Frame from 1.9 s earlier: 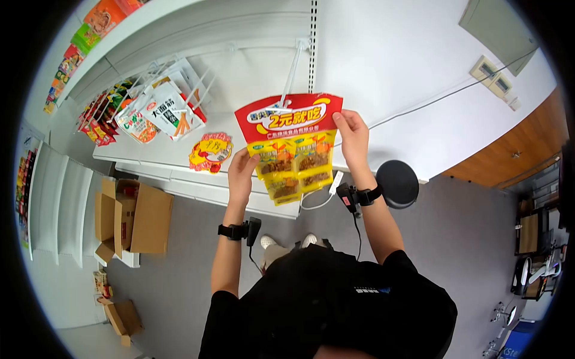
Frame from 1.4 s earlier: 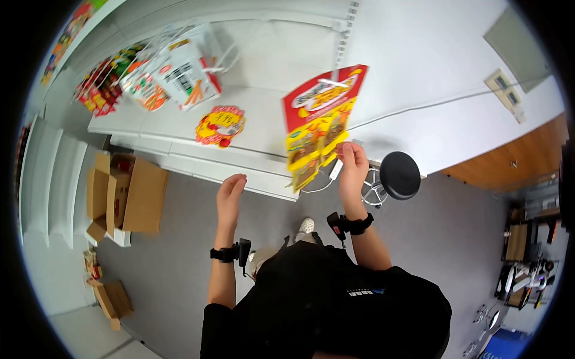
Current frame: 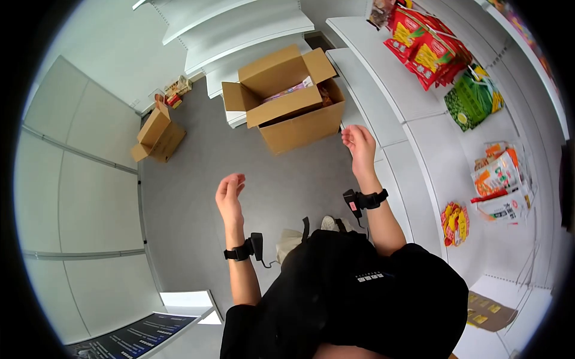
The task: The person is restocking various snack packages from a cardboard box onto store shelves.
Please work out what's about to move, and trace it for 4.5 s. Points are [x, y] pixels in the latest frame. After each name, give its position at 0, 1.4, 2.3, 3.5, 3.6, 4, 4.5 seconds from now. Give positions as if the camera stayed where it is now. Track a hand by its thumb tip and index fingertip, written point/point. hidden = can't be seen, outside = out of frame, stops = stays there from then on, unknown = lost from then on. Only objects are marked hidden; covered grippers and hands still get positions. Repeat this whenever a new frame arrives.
yellow snack pouch: hidden [264, 70] [273, 108] [278, 110] [281, 122] [297, 176] [362, 232]
left hand: [234, 178]/[240, 177] [240, 72]/[242, 75] [271, 107]/[270, 109] [277, 81]/[283, 92] [281, 89]/[289, 98] [288, 155]/[305, 162] [359, 218]/[357, 223]
right hand: [354, 128]/[348, 130] [293, 81]/[291, 83] [287, 90]/[287, 94] [286, 116]/[292, 115] [289, 125]/[293, 124] [297, 190]/[304, 186] [369, 254]/[374, 250]

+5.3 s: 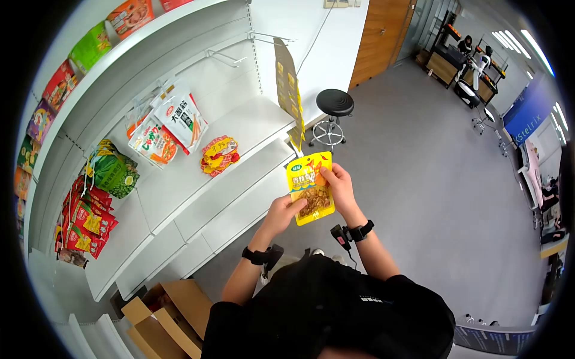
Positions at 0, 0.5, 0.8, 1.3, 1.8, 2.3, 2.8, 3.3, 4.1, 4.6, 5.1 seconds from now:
red and yellow snack display card: [289, 93] [289, 93] [289, 93] [289, 93] [270, 98] [285, 98] [290, 83] stops
yellow snack pouch: [311, 188] [333, 148] [336, 118] [309, 78] [291, 68] [283, 70] hidden hidden hidden hidden hidden
left hand: [304, 202]/[307, 200] [330, 159]/[330, 161] [323, 117]/[327, 120] [313, 91]/[308, 86] [306, 82]/[293, 79] [300, 85]/[289, 83] [267, 133]/[262, 131] [256, 270]/[251, 265] outside/[214, 354] outside outside
right hand: [323, 168]/[319, 169] [344, 128]/[339, 130] [343, 98]/[339, 101] [313, 57]/[310, 61] [296, 47]/[293, 51] [289, 50]/[287, 53] [284, 72]/[281, 76] [221, 193]/[224, 200] [155, 309]/[161, 312] [151, 335]/[155, 337] [154, 341]/[158, 343]

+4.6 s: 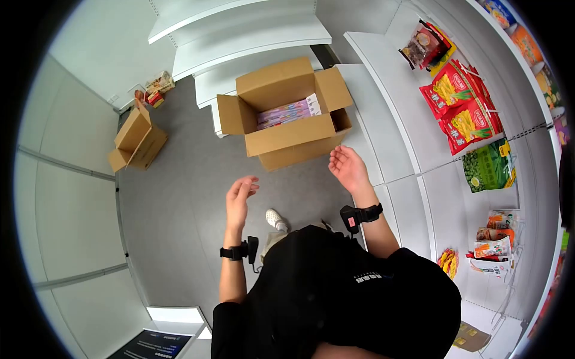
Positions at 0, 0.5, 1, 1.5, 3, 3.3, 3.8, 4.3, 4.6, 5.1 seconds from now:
purple candy stick pack with orange loop: [288, 113] [288, 113] [288, 113] [285, 115] [269, 71] [277, 83] [305, 191] [335, 280] [341, 289] [394, 309]
left hand: [247, 181]/[255, 179] [226, 143]/[233, 144] [214, 115]/[219, 118] [211, 111]/[214, 119] [218, 82]/[222, 77] [248, 69]/[256, 55] [306, 182]/[310, 182] [353, 300]/[354, 302] [377, 317]/[377, 318] [416, 330]/[414, 332]
right hand: [344, 147]/[339, 150] [317, 125]/[311, 126] [311, 100]/[306, 100] [318, 104]/[314, 105] [276, 50]/[271, 51] [276, 60]/[270, 62] [342, 210]/[335, 209] [363, 322]/[371, 316] [377, 330]/[386, 324] [416, 336]/[415, 329]

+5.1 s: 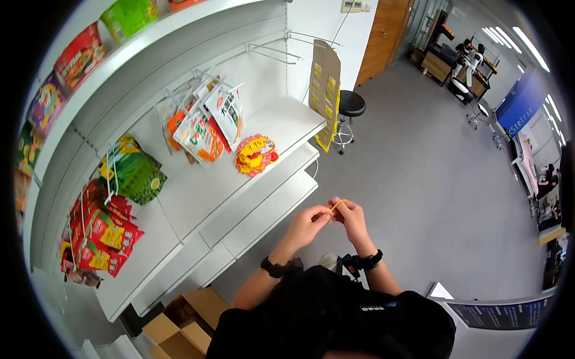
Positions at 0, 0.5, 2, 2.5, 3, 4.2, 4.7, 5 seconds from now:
purple candy stick pack with orange loop: [316, 223] [313, 157] [291, 133] [296, 137] stops
left hand: [329, 216]/[331, 214] [318, 122]/[319, 117] [275, 119]/[270, 116] [236, 279]/[233, 276] outside outside [186, 356]/[190, 356] [187, 336]/[191, 337]
right hand: [337, 200]/[330, 204] [319, 104]/[314, 109] [298, 93]/[296, 99] [246, 187]/[248, 197] [226, 332]/[233, 336] [178, 345]/[181, 346] [175, 332]/[180, 333] [174, 331]/[179, 331]

